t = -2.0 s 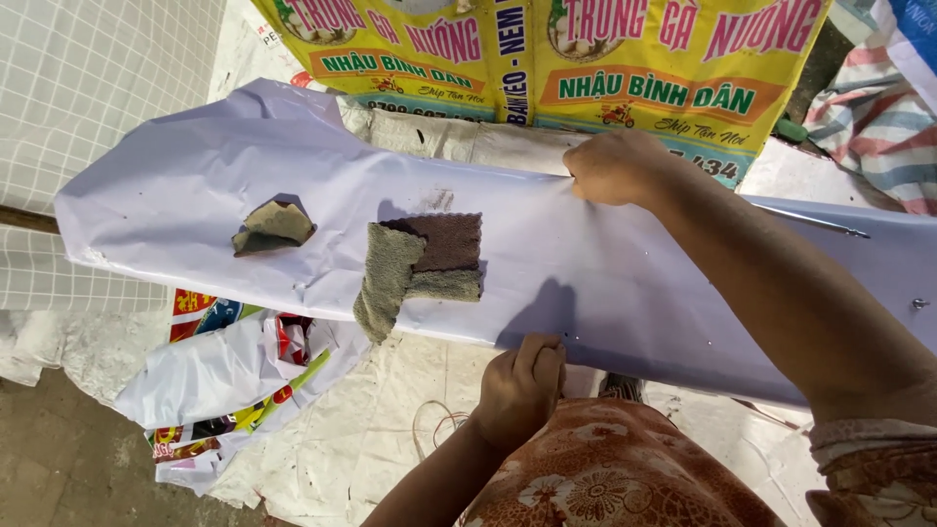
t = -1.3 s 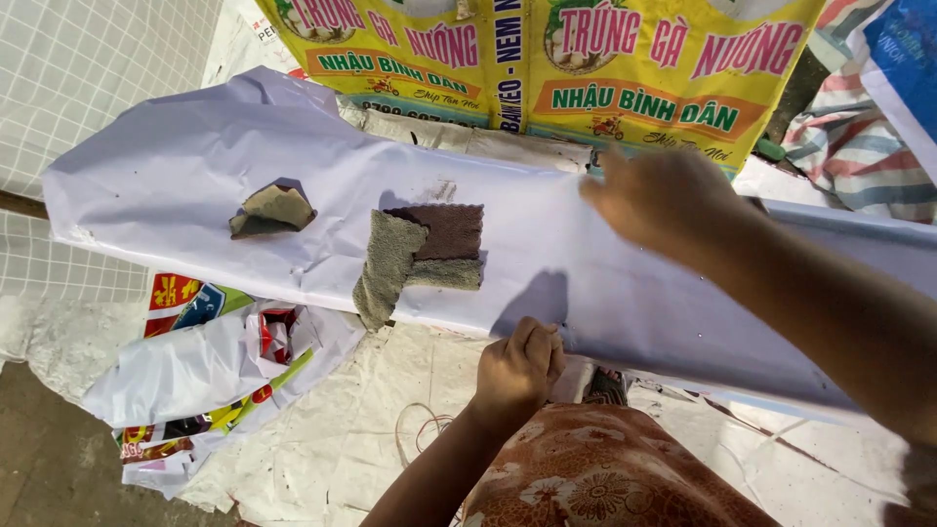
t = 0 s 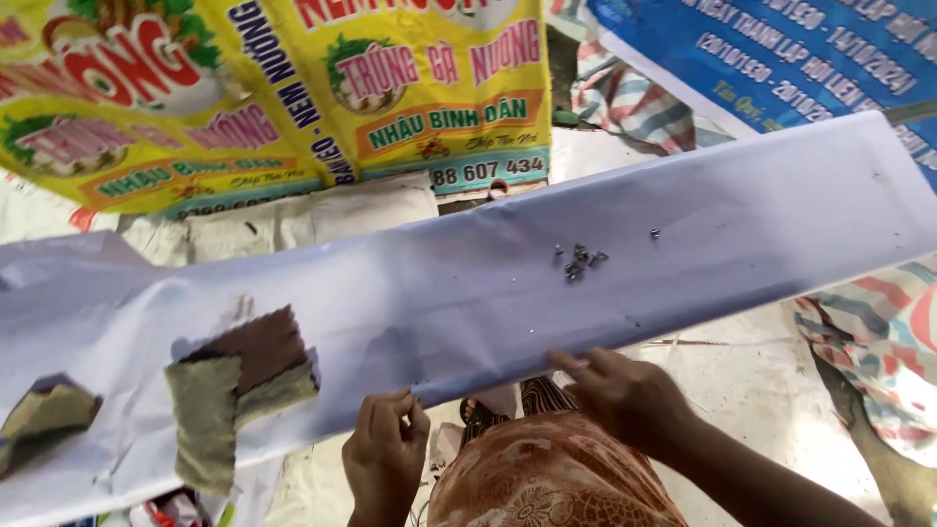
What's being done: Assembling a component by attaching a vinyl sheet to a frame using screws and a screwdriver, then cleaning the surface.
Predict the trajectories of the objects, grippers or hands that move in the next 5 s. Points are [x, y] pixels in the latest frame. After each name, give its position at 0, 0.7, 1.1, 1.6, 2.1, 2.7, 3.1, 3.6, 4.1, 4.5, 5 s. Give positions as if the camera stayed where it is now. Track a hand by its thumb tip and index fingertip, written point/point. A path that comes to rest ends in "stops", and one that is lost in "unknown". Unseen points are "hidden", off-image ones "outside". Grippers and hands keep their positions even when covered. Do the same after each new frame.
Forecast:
white vinyl sheet: [439, 305] [457, 302] [452, 304] [443, 306] [409, 306] [410, 318] [415, 315] [419, 320] [444, 321] [470, 324] [459, 320]
left hand: [408, 401]/[403, 407] [401, 414]/[397, 426] [376, 426]/[370, 398] [386, 411]/[379, 411] [356, 422]/[350, 422] [356, 417]/[348, 415] [351, 407]/[344, 407] [347, 413]/[342, 415] [352, 408]/[347, 413] [409, 394]/[419, 403] [616, 356]/[610, 357]
right hand: [575, 375]/[559, 350] [642, 335]/[638, 312] [668, 334]/[648, 323] [720, 153]/[710, 144] [606, 177]/[611, 188] [568, 178]/[571, 188] [567, 190]/[569, 200] [575, 174]/[576, 186] [583, 186]/[590, 189] [583, 169]/[610, 164] [585, 170]/[613, 165]

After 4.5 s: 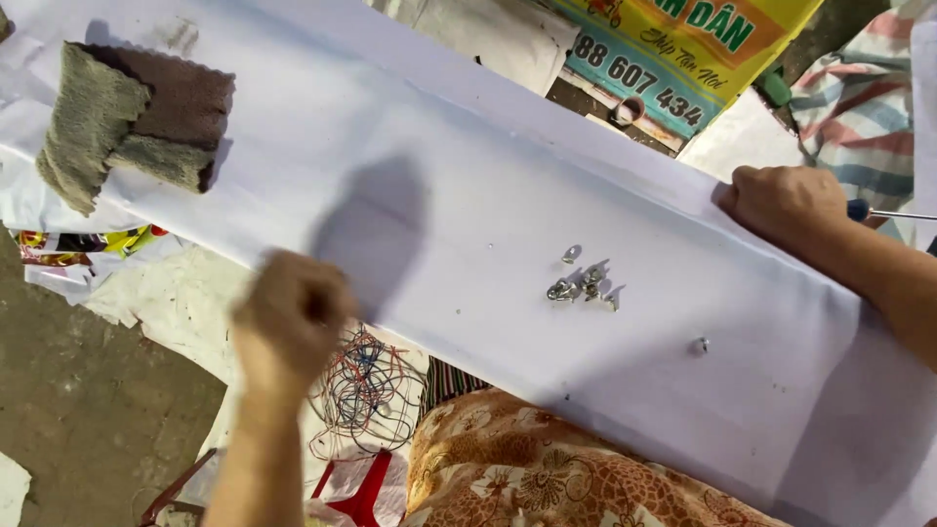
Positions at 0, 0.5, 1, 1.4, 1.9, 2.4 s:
white vinyl sheet: [483, 242] [476, 231] [468, 217] [469, 209] [499, 217] [499, 217]
blue-handled screwdriver: [876, 214] [887, 207] [893, 205] [897, 193] outside outside
small silver screw: hidden [573, 393] [568, 387] [560, 387] [542, 386] [528, 363]
left hand: [335, 280]/[339, 296] [567, 410]/[561, 406] [565, 398]/[558, 423] [556, 392]/[547, 411] [537, 388]/[527, 409] [519, 369]/[509, 383]
right hand: [724, 186]/[757, 204] [724, 189]/[760, 207] [724, 192]/[758, 204] [740, 177]/[768, 177] [858, 440]/[862, 437] outside/[777, 483]

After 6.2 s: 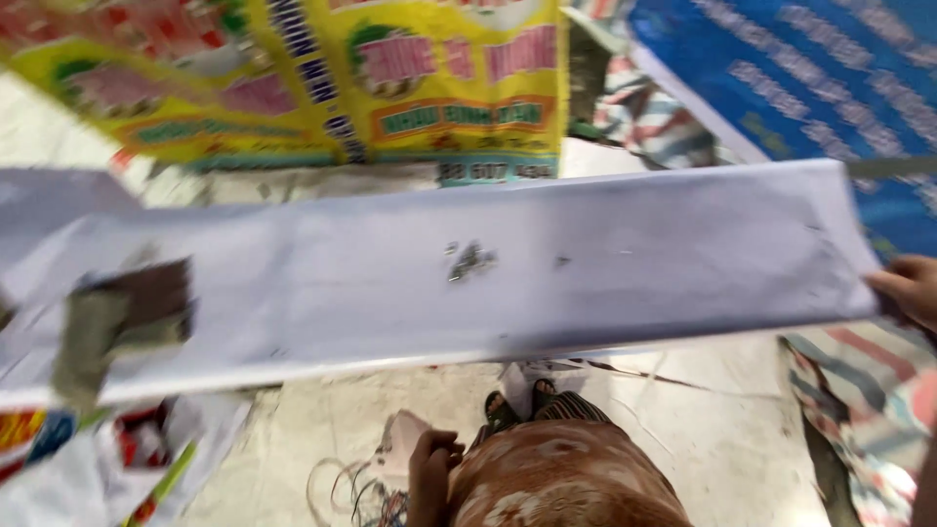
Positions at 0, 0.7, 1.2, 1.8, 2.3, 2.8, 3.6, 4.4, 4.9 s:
white vinyl sheet: [410, 275] [445, 287] [488, 281] [485, 285] [490, 284] [502, 288] [523, 281] stops
small silver screw: hidden hidden hidden [778, 354] [790, 324] [809, 334] [816, 329] [816, 331] [823, 329]
left hand: [444, 453]/[454, 436] [541, 432]/[547, 422] [677, 404]/[677, 403] [774, 374]/[778, 374] [786, 324]/[783, 324] [805, 325]/[794, 327] [821, 338]/[811, 345] [819, 342]/[813, 346] [828, 338]/[813, 345]
right hand: [867, 280]/[874, 289] [830, 301]/[833, 311] [831, 316]/[853, 311] [820, 297]/[838, 300] [828, 292]/[845, 294] [817, 295]/[837, 299] [823, 299]/[845, 307] stops

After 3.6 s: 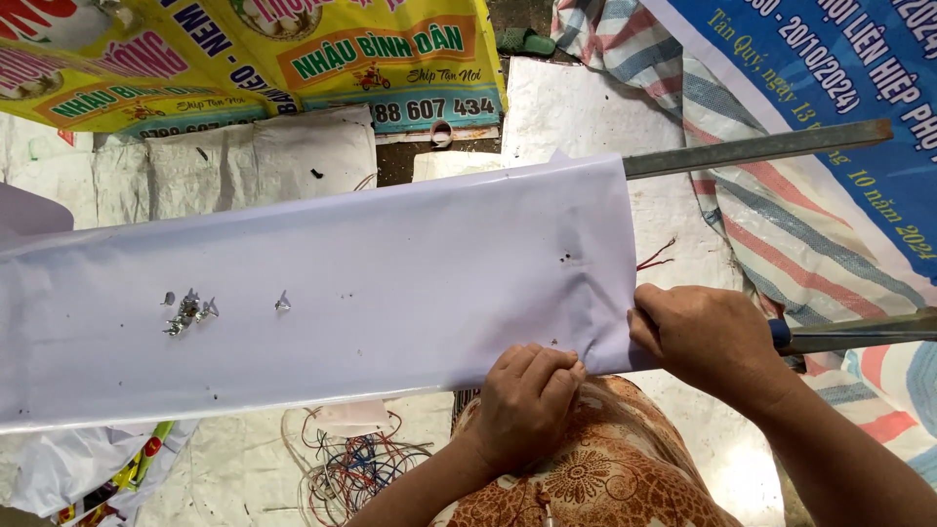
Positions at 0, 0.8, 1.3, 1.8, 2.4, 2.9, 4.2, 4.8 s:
white vinyl sheet: [315, 300] [310, 301] [309, 302] [305, 305] [298, 302] [285, 306] stops

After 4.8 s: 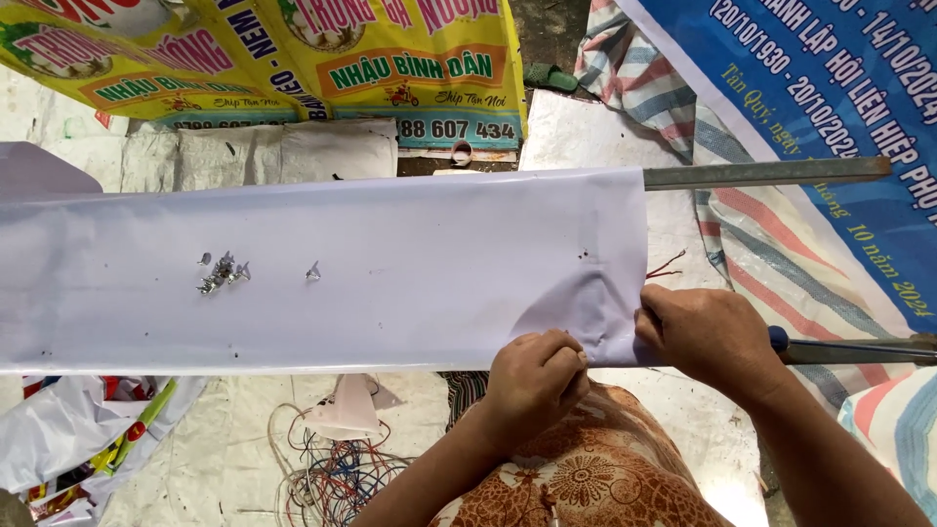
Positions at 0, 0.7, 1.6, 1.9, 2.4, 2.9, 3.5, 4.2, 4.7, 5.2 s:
white vinyl sheet: [319, 275] [319, 276] [320, 278] [320, 279] [318, 283] [305, 280] [297, 286] [342, 273] [357, 264] [405, 259]
blue-handled screwdriver: [791, 341] [793, 339] [787, 341] [784, 340] [785, 346] [842, 326] [789, 202] [786, 208] [781, 221] [776, 227]
small silver screw: [586, 356] [587, 356] [594, 355] [601, 353] [601, 354] [605, 338] hidden hidden hidden hidden
left hand: [586, 356]/[571, 372] [593, 357]/[580, 369] [593, 359]/[580, 366] [606, 360]/[593, 371] [608, 365]/[597, 373] [613, 353]/[593, 375] [608, 341]/[594, 362] [611, 352]/[597, 367] [629, 338]/[653, 326] [650, 329]/[636, 344]
right hand: [641, 310]/[663, 316] [641, 311]/[663, 318] [640, 312]/[661, 324] [638, 312]/[661, 321] [637, 316]/[657, 327] [632, 314]/[661, 303] [646, 174]/[619, 143] [659, 151]/[669, 169] [653, 164]/[655, 172] [639, 173]/[663, 189]

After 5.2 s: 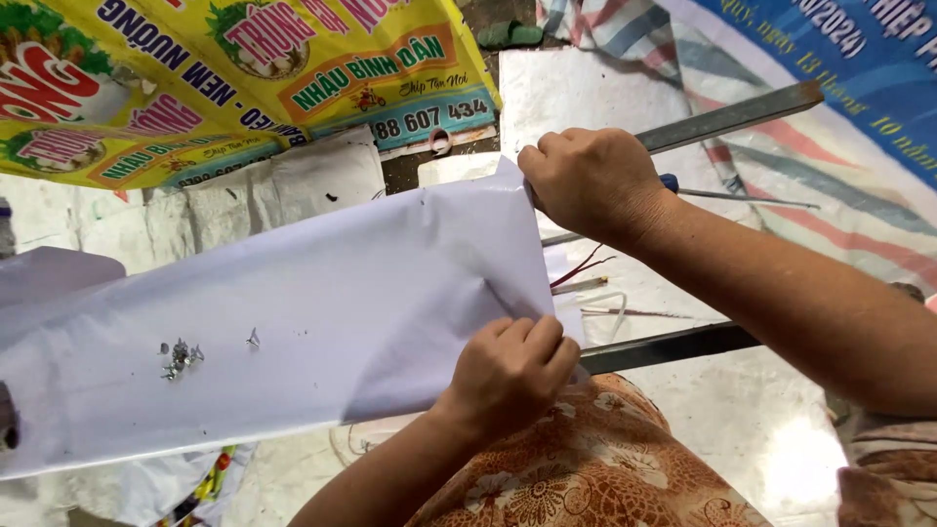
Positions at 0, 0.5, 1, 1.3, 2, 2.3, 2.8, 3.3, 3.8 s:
white vinyl sheet: [286, 329] [365, 277] [239, 322] [264, 331] [277, 331] [277, 331] [269, 330] [259, 340] [260, 334]
blue-handled screwdriver: [684, 190] [702, 184] hidden hidden hidden hidden hidden hidden hidden
left hand: [561, 334]/[549, 353] [586, 340]/[587, 348] [620, 312]/[605, 321] [545, 361]/[541, 359] [535, 378]/[528, 384] [536, 377]/[531, 380] [540, 374]/[533, 388] [544, 380]/[541, 371] [537, 361]/[534, 369]
right hand: [528, 164]/[557, 175] [546, 151]/[532, 134] [571, 125]/[602, 141] [573, 140]/[588, 145] [560, 137]/[570, 145] [560, 134]/[569, 144] [559, 132]/[572, 147] [557, 126]/[570, 138] [570, 115]/[574, 133]

